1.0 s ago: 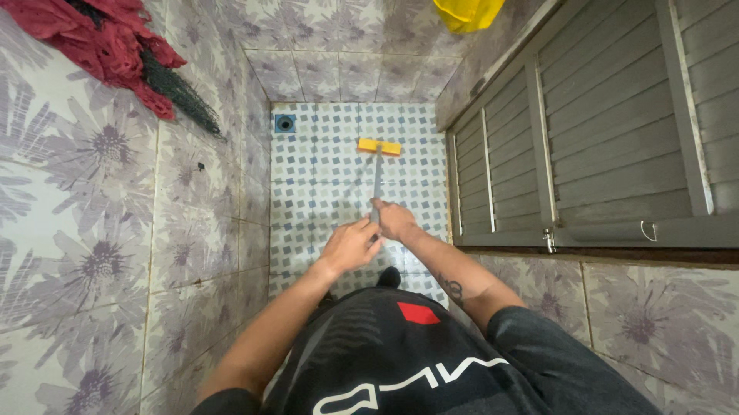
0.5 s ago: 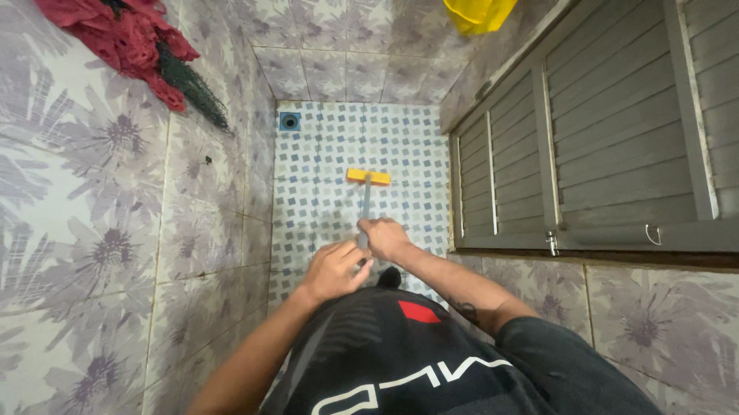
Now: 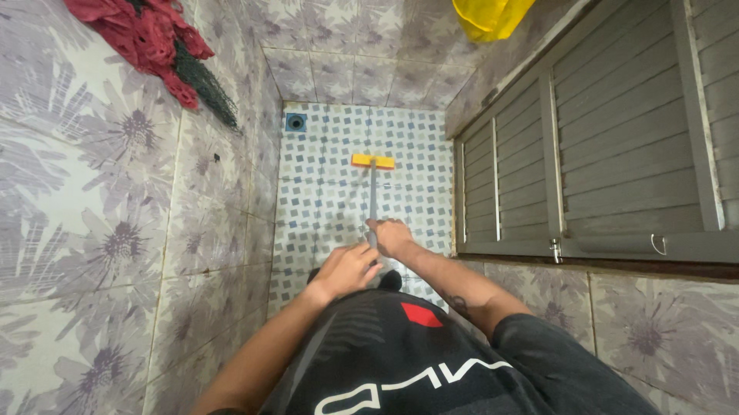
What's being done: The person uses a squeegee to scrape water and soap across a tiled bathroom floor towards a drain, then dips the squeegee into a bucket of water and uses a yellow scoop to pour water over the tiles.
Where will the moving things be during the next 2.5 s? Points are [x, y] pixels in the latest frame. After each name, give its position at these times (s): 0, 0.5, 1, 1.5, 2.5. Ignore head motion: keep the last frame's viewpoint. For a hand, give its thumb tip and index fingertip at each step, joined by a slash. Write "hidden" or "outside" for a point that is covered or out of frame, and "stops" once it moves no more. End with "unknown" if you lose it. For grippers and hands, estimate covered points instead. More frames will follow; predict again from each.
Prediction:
yellow floor squeegee with gray handle: [373, 187] [376, 167] [356, 199] [349, 194] [334, 196]
left hand: [380, 267]/[373, 260] [383, 232]/[379, 226] [360, 259]/[356, 255] [358, 267]/[352, 260] [338, 258]/[335, 254]
right hand: [370, 237]/[369, 224] [376, 220]/[373, 192] [357, 249]/[355, 226] [351, 238]/[349, 228] [342, 249]/[335, 224]

